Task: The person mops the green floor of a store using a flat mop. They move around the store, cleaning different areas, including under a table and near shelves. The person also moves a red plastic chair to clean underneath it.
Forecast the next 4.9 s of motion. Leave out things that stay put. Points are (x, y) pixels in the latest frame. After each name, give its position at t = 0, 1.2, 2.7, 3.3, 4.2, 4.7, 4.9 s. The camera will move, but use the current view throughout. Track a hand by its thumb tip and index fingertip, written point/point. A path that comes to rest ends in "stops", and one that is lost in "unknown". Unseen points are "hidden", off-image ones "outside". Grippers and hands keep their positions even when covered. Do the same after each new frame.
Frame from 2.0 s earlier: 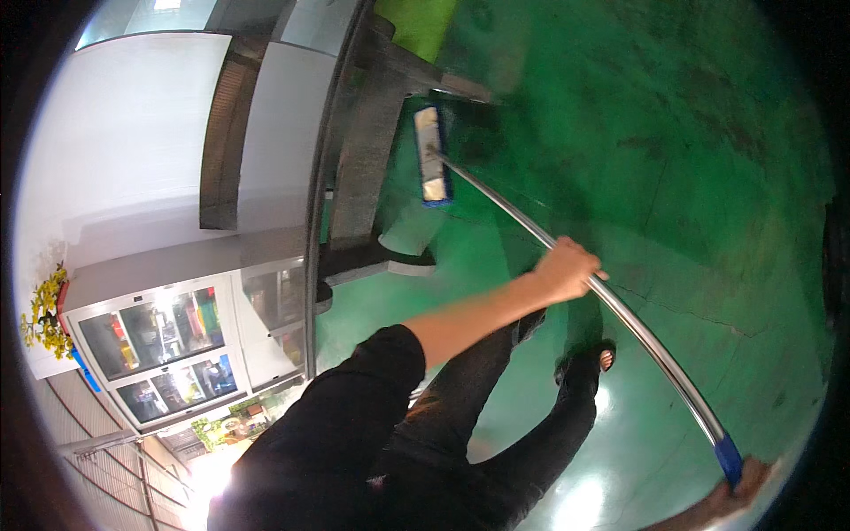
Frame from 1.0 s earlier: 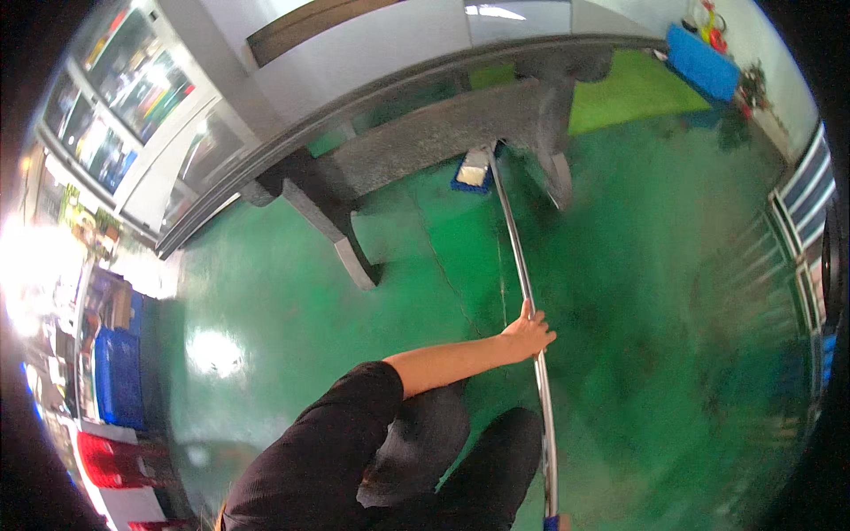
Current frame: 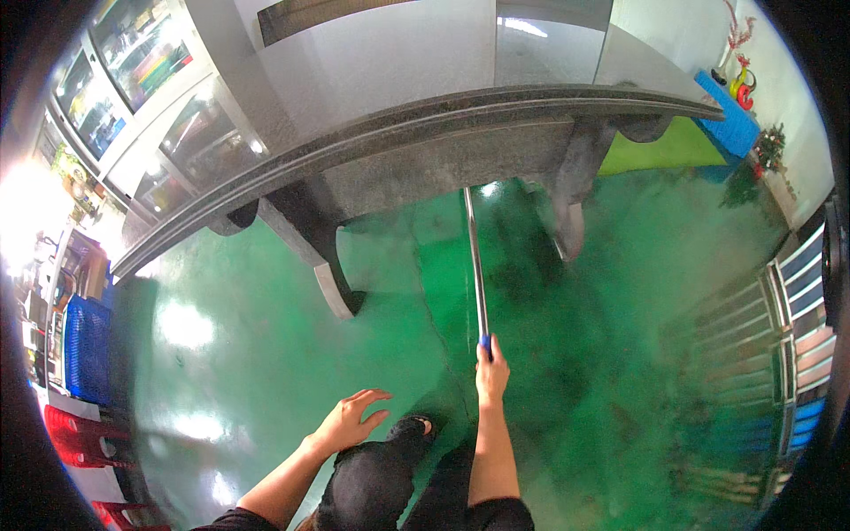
flat mop with silver pole and blue grip: (473, 232) (437, 236) (420, 261) (433, 226) (447, 238) (477, 323) (480, 353)
left hand: (388, 417)/(390, 397) (413, 489)/(421, 464) (410, 484)/(418, 460) (402, 478)/(413, 458) (410, 482)/(418, 455) (462, 396)/(485, 365) (495, 422)/(512, 409)
right hand: (478, 349)/(493, 339) (449, 335)/(463, 324) (432, 376)/(446, 367) (439, 291)/(450, 289) (496, 346)/(507, 343) outside/(546, 529) outside

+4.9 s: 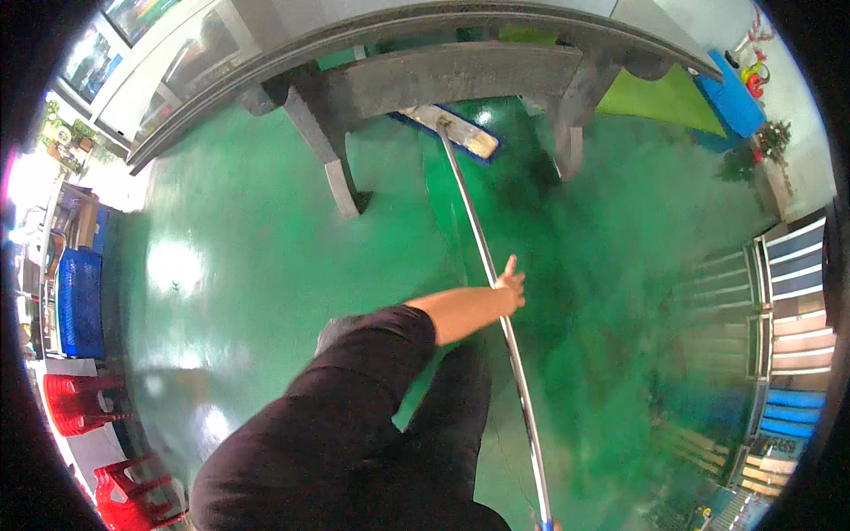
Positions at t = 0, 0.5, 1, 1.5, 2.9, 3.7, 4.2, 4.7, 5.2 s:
flat mop with silver pole and blue grip: (485, 252) (496, 267) (441, 275) (447, 262) (479, 274) (595, 338) outside outside (106, 287)
left hand: (498, 320)/(513, 309) (515, 335)/(522, 331) (410, 249)/(434, 221) (427, 233)/(438, 212) (430, 286)/(450, 257) (470, 333)/(520, 275) outside/(578, 523) outside (198, 423)/(206, 408)
right hand: (536, 530)/(544, 530) outside (503, 497)/(518, 482) (496, 496)/(507, 485) unknown

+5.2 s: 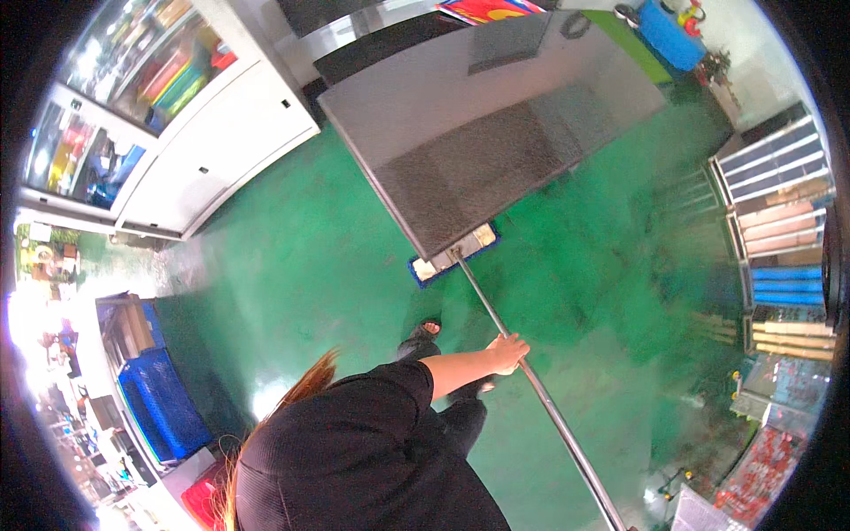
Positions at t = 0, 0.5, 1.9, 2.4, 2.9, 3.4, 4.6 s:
flat mop with silver pole and blue grip: (498, 323) (379, 317) (271, 217) (275, 127) (259, 125) (246, 175) (297, 242)
left hand: (516, 365)/(519, 353) (401, 362)/(407, 359) (271, 271)/(280, 252) (279, 165)/(286, 156) (266, 168)/(267, 160) (260, 227)/(265, 220) (313, 292)/(323, 284)
right hand: outside outside (205, 344)/(226, 344) (214, 215)/(235, 204) (195, 215)/(222, 205) (172, 292)/(196, 293) (240, 413)/(259, 399)

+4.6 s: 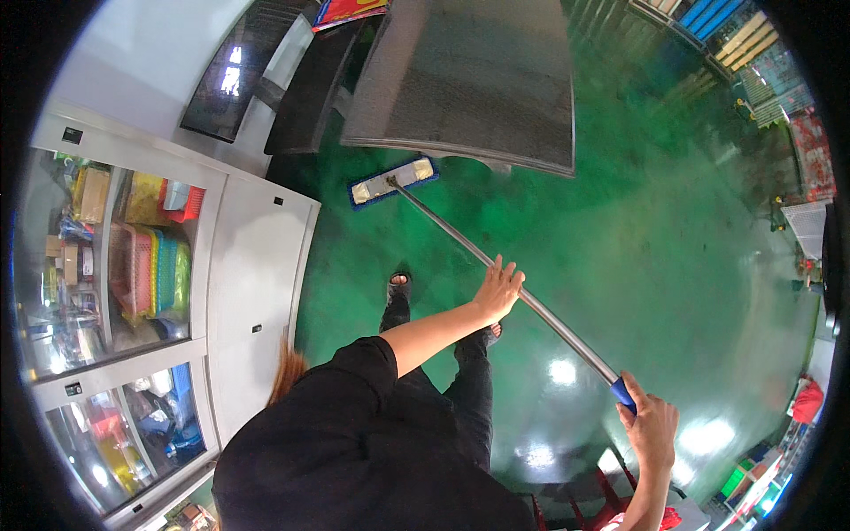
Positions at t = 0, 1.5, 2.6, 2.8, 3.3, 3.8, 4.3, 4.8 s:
flat mop with silver pole and blue grip: (483, 258) (357, 292) (291, 392) (291, 379) (364, 252) (364, 296) (338, 461) (550, 416)
left hand: (516, 291)/(518, 276) (429, 299)/(428, 299) (344, 366)/(340, 369) (340, 345)/(339, 353) (423, 219)/(424, 232) (429, 264)/(424, 265) (376, 421)/(376, 426) (560, 375)/(545, 383)
right hand: (619, 412)/(629, 375) (560, 443)/(523, 387) (346, 362)/(329, 343) (333, 290)/(331, 287) (600, 111)/(585, 108) (623, 127)/(595, 106) (392, 439)/(386, 439) (715, 451)/(709, 447)

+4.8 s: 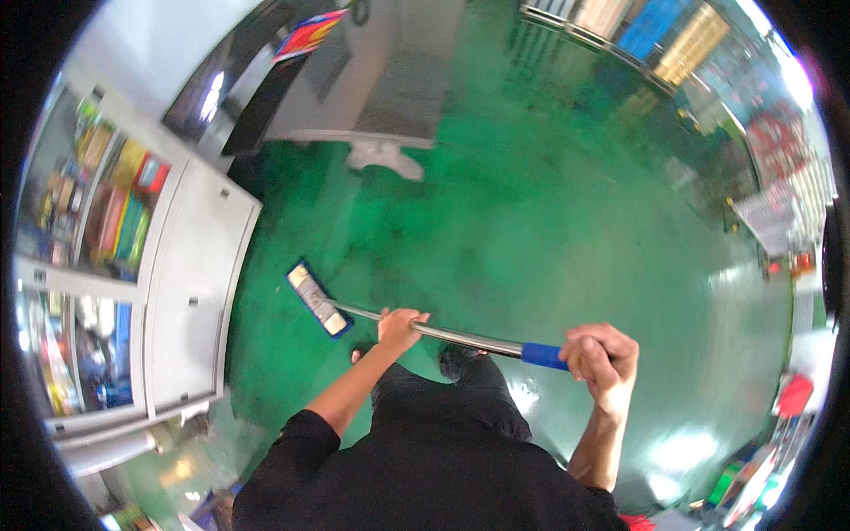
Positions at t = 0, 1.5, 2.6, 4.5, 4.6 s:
flat mop with silver pole and blue grip: (377, 317) (713, 187) (771, 251) (785, 265) (785, 266)
left hand: (425, 318)/(413, 328) (681, 195)/(680, 191) (751, 253)/(751, 252) (780, 278)/(779, 277) (779, 279)/(779, 278)
right hand: (584, 340)/(569, 334) (762, 214)/(762, 209) (794, 269)/(795, 266) (808, 290)/(807, 289) (808, 290)/(807, 289)

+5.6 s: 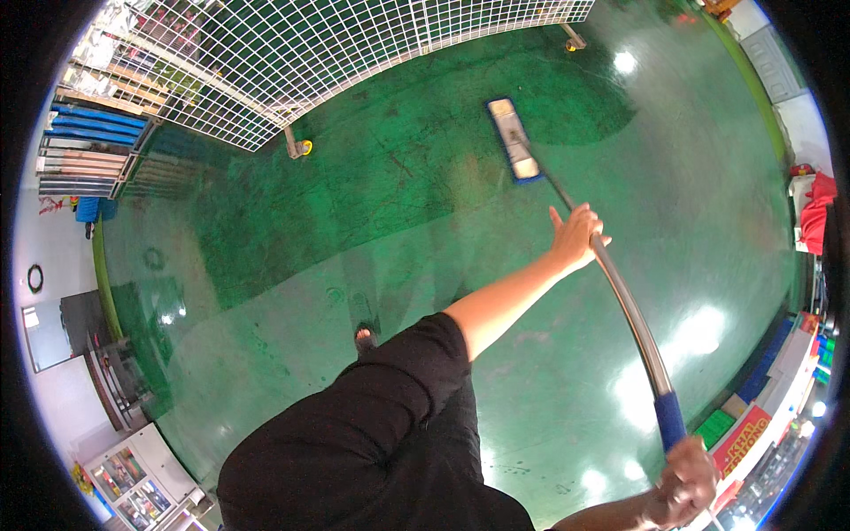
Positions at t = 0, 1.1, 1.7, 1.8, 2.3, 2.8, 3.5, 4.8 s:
flat mop with silver pole and blue grip: (571, 207) (276, 398) (579, 448) (581, 433) (452, 512) (306, 492) outside outside
left hand: (604, 241)/(591, 240) (296, 373)/(296, 369) (581, 410)/(591, 402) (583, 397)/(592, 389) (486, 509)/(485, 505) (318, 469)/(310, 458) (564, 526)/(576, 526) (341, 513)/(340, 510)
right hand: (685, 491)/(678, 474) (327, 469)/(326, 459) outside outside outside outside outside outside

